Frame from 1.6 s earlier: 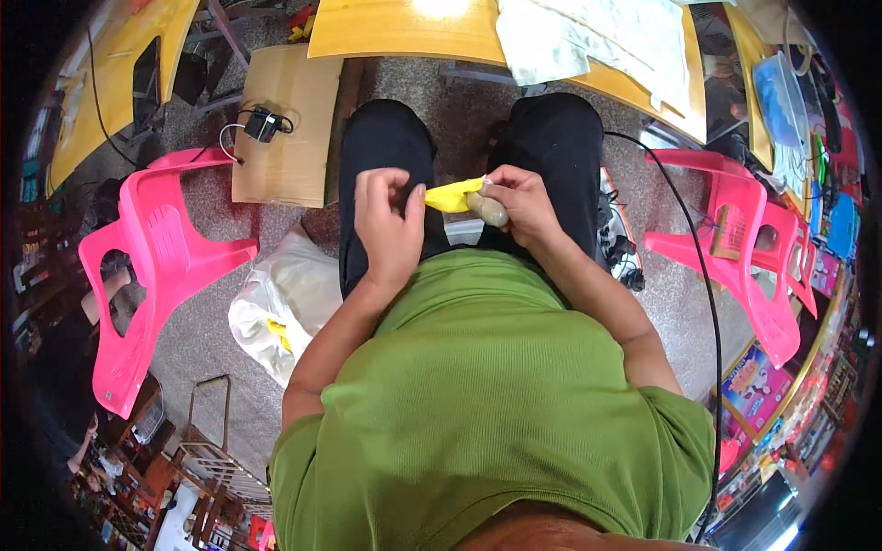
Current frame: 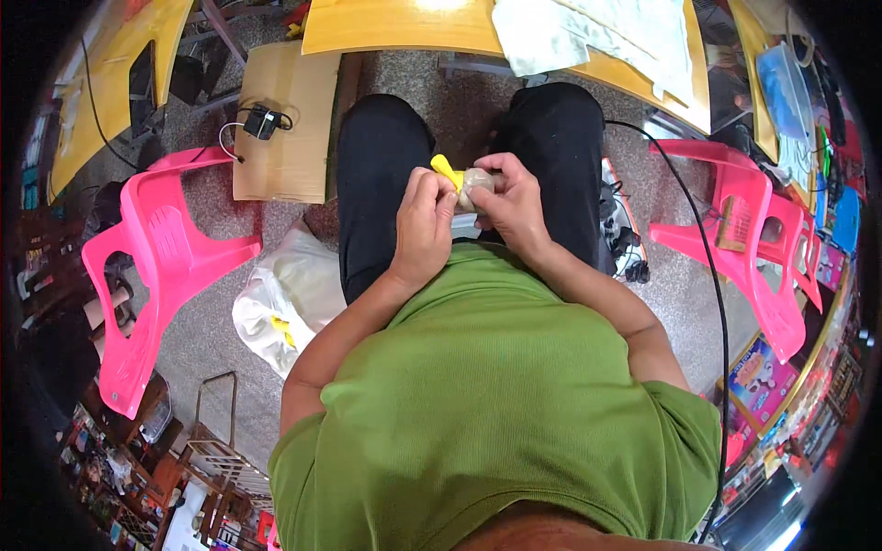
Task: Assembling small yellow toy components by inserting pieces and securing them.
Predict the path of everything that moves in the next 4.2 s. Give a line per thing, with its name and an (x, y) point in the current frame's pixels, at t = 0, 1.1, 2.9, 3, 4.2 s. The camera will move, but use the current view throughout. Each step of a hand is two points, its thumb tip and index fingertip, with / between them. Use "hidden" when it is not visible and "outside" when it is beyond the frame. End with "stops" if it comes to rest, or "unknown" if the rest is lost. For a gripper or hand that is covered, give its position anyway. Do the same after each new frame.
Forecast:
yellow soft toy shell: (449, 174) (461, 174) (447, 200) (446, 201) (444, 208)
translucent gray-beige filled pouch: (477, 187) (434, 200) (435, 224) (432, 223) (431, 215)
left hand: (453, 192)/(447, 192) (446, 192)/(450, 172) (435, 213)/(428, 206) (436, 216)/(426, 209) (412, 186)/(443, 175)
right hand: (469, 188)/(473, 172) (481, 191)/(478, 183) (450, 210)/(454, 214) (448, 212)/(453, 216) (459, 201)/(459, 208)

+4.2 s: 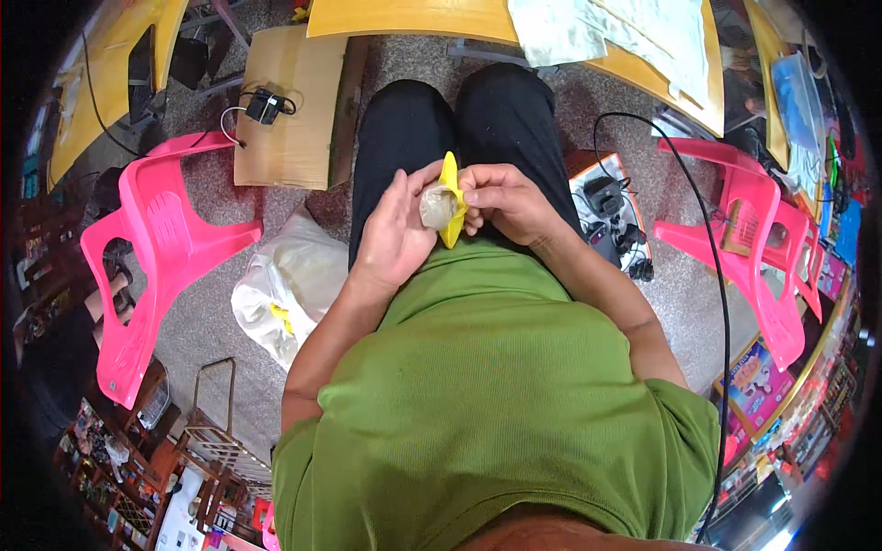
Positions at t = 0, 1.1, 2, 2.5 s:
yellow soft toy shell: (452, 200) (438, 197) (446, 204) (435, 189)
translucent gray-beige filled pouch: (438, 207) (458, 227) (474, 194) (460, 181)
left hand: (419, 176)/(451, 165) (438, 205)/(419, 162) (448, 204)/(450, 180) (444, 195)/(435, 160)
right hand: (468, 193)/(467, 201) (461, 223)/(467, 218) (466, 192)/(472, 186) (473, 179)/(483, 182)

